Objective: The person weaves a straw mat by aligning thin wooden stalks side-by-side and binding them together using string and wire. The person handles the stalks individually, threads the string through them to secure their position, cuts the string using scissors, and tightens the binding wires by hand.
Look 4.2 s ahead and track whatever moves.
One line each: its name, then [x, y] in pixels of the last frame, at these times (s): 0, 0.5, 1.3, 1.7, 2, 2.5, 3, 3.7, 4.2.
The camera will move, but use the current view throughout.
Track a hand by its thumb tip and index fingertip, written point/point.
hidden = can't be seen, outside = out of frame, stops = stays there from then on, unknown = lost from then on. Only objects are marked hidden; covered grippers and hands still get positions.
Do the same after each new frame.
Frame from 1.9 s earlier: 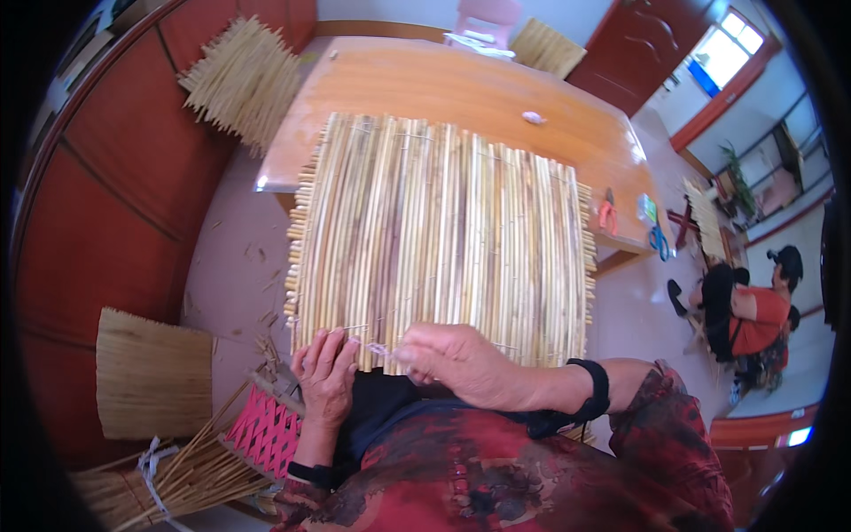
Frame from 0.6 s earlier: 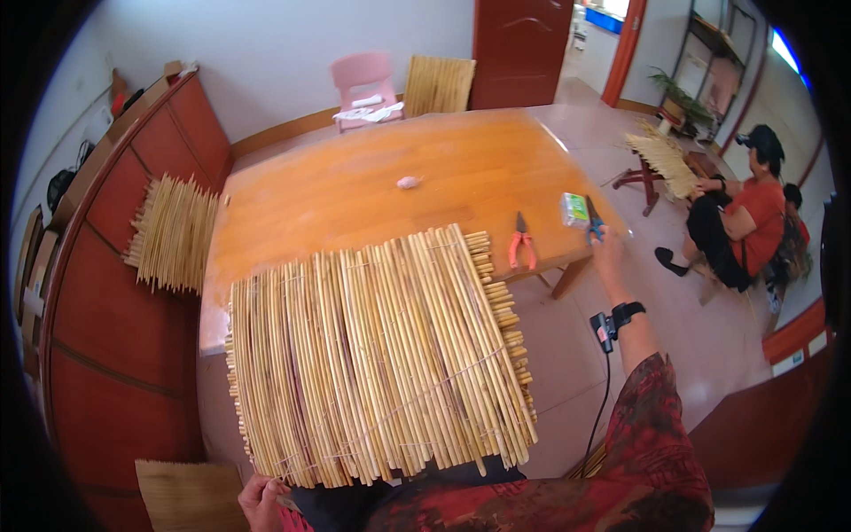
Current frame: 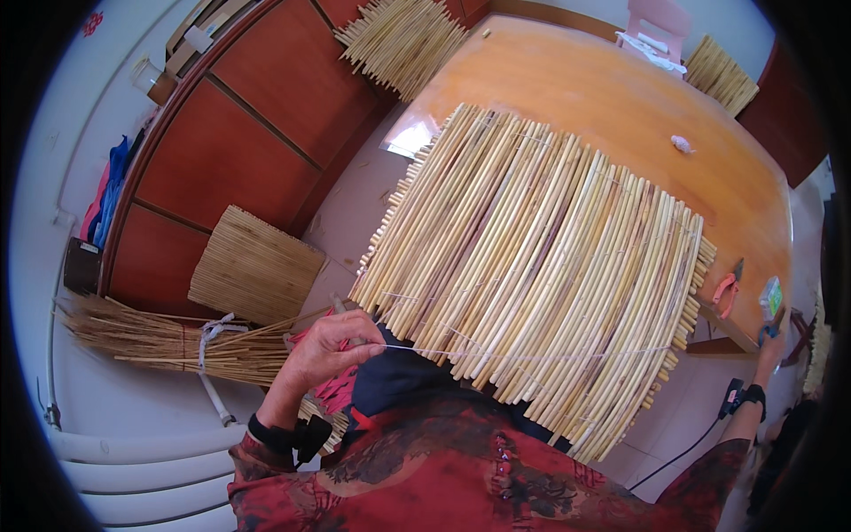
blue-handled scissors: [774, 325] [773, 364] [442, 339] [442, 336] [451, 344] [442, 334] [473, 343] [781, 327] [772, 315]
thin white string: [492, 356] [491, 373] [404, 361] [411, 369] [408, 371] [423, 369] [429, 365] [494, 386] [504, 392]
left hand: [380, 350]/[381, 344] [398, 378]/[400, 372] [376, 366]/[371, 357] [391, 384]/[383, 378] [380, 376]/[375, 372] [405, 386]/[400, 383] [372, 355]/[372, 355] [362, 334]/[366, 328] [374, 346]/[367, 358]
right hand: [771, 330]/[776, 334] [779, 364]/[776, 360] [462, 357]/[471, 358] [463, 355]/[467, 349] [469, 368]/[470, 356] [464, 349]/[465, 348] [498, 372]/[493, 331] [772, 335]/[779, 337] [767, 328]/[768, 333]

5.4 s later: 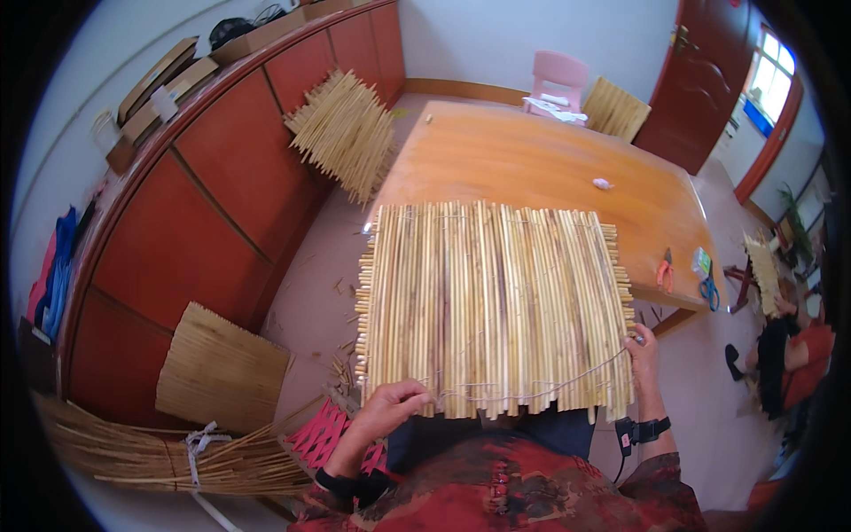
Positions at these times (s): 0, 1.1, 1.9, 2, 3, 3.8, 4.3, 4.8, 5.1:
thin white string: [539, 394] [505, 380] [486, 384] [491, 371] [521, 338] [556, 366] [584, 366] [563, 370] [558, 370]
left hand: [432, 396]/[433, 400] [420, 391]/[424, 393] [336, 311]/[343, 322] [320, 301]/[327, 311] [332, 311]/[337, 318] [529, 356]/[545, 325] [570, 369]/[572, 373] [546, 356]/[552, 367] [517, 377]/[516, 377]
right hand: [631, 337]/[639, 322] [535, 438]/[526, 429] [597, 419]/[586, 412] [608, 408]/[601, 403] [653, 346]/[651, 347] [621, 366]/[622, 361] [601, 371]/[606, 365] [600, 368]/[601, 365] [614, 363]/[614, 363]

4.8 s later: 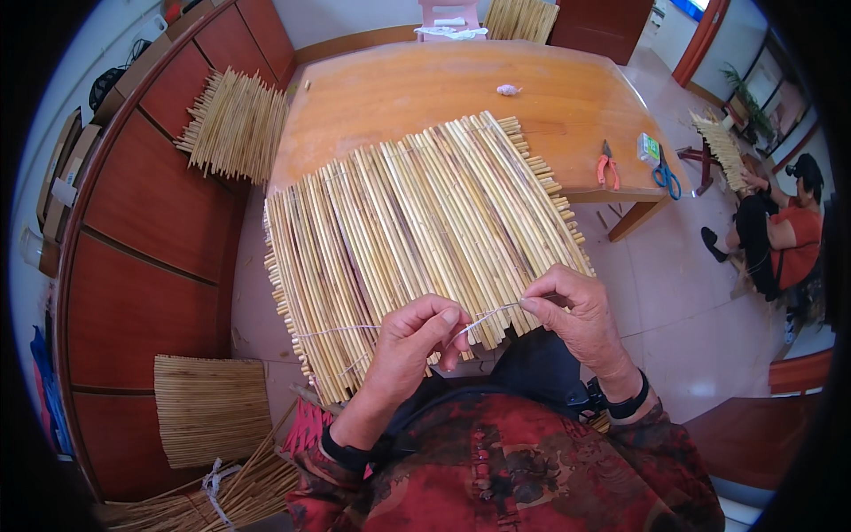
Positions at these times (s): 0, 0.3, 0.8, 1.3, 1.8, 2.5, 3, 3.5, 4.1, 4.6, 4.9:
thin white string: [479, 321] [479, 319] [450, 330] [469, 348] [428, 332] [457, 328] [479, 316] [465, 338] [468, 326] [468, 368] [467, 323]
left hand: [450, 311]/[465, 320] [432, 340]/[433, 339] [295, 346]/[293, 342] [334, 355]/[337, 352] [370, 375]/[385, 372] [396, 322]/[406, 297] [472, 337]/[477, 314] [465, 344]/[475, 323] [450, 332]/[452, 331] stops
right hand: [527, 307]/[529, 301] [549, 293]/[550, 292] [639, 298]/[638, 303] [580, 374]/[578, 364] [457, 340]/[444, 312] [498, 330]/[493, 321] [495, 322]/[490, 313] [483, 326]/[477, 317] [496, 322]/[491, 307] [484, 330]/[480, 318] [487, 314]/[485, 314]

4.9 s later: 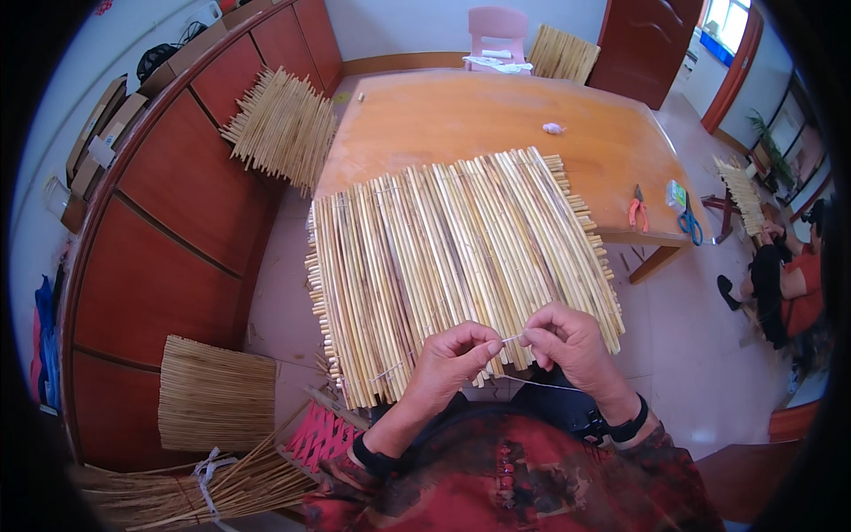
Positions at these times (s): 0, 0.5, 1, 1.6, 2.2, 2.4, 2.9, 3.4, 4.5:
thin white string: [511, 339] [493, 342] [504, 362] [506, 341] [505, 343] [504, 340] [502, 335] [505, 338] [511, 342]
left hand: [495, 344]/[497, 343] [486, 337]/[492, 335] [489, 335]/[498, 340] [495, 336]/[503, 345] [501, 347]/[506, 348] [500, 344]/[503, 344] [502, 340]/[504, 340] [502, 346]/[503, 339] [507, 347]/[514, 334]
right hand: [531, 332]/[528, 332] [503, 345]/[503, 336] [516, 358]/[508, 346] [518, 344]/[522, 336] [512, 340]/[508, 339] [522, 332]/[519, 329] [517, 342]/[514, 333] [511, 338]/[512, 336] [518, 330]/[519, 329]

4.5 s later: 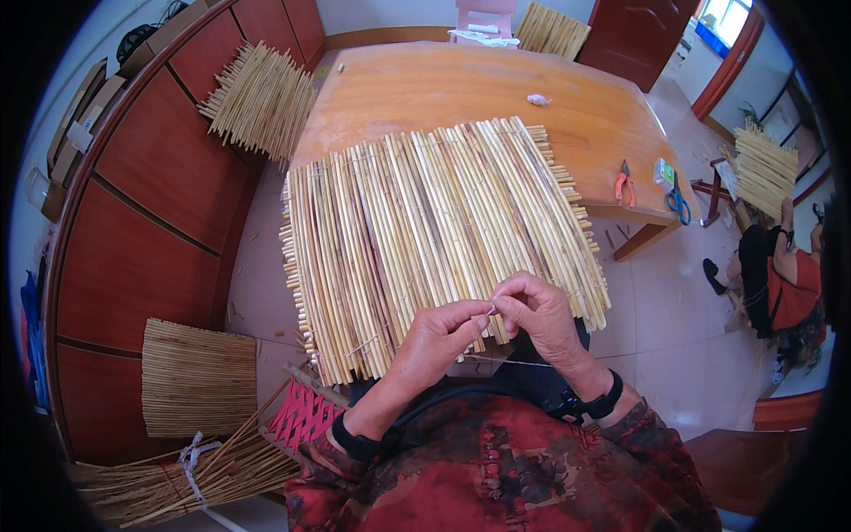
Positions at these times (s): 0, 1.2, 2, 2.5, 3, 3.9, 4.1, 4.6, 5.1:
thin white string: [491, 314] [496, 316] [498, 356] [490, 371] [470, 380] [455, 333] [467, 339] [534, 333] [554, 341]
left hand: [486, 318]/[494, 306] [484, 336]/[499, 336] [488, 347]/[491, 352] [471, 356]/[475, 359] [459, 367]/[460, 372] [243, 270]/[254, 272] [233, 280]/[243, 280] [300, 288]/[307, 291] [368, 324]/[376, 331]
right hand: [498, 301]/[499, 300] [508, 296]/[507, 300] [511, 354]/[508, 340] [518, 357]/[516, 349] [503, 350]/[506, 344] [586, 350]/[577, 346] [608, 354]/[602, 351] [661, 332]/[658, 335] [687, 316]/[688, 308]

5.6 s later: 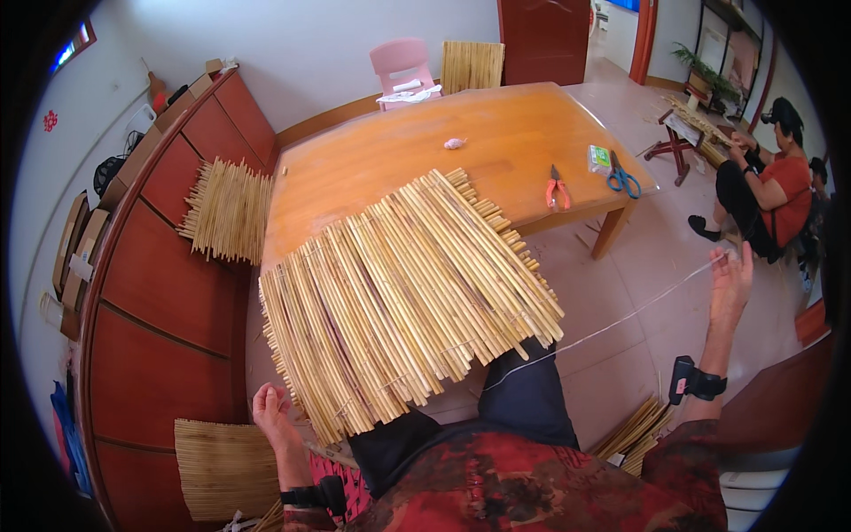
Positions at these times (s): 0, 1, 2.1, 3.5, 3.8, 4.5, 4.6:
large woven straw mat: [404, 301] [393, 304] [400, 307] [381, 323] [376, 324] [381, 318] [383, 318]
thin white string: [598, 331] [515, 372] [542, 358] stops
left hand: [269, 389]/[271, 384] [294, 380]/[302, 377] [302, 417]/[309, 409] [293, 420]/[301, 413] stops
right hand: [732, 249]/[742, 240] [551, 276]/[549, 277] [533, 249]/[525, 251] [525, 275]/[525, 277] stops

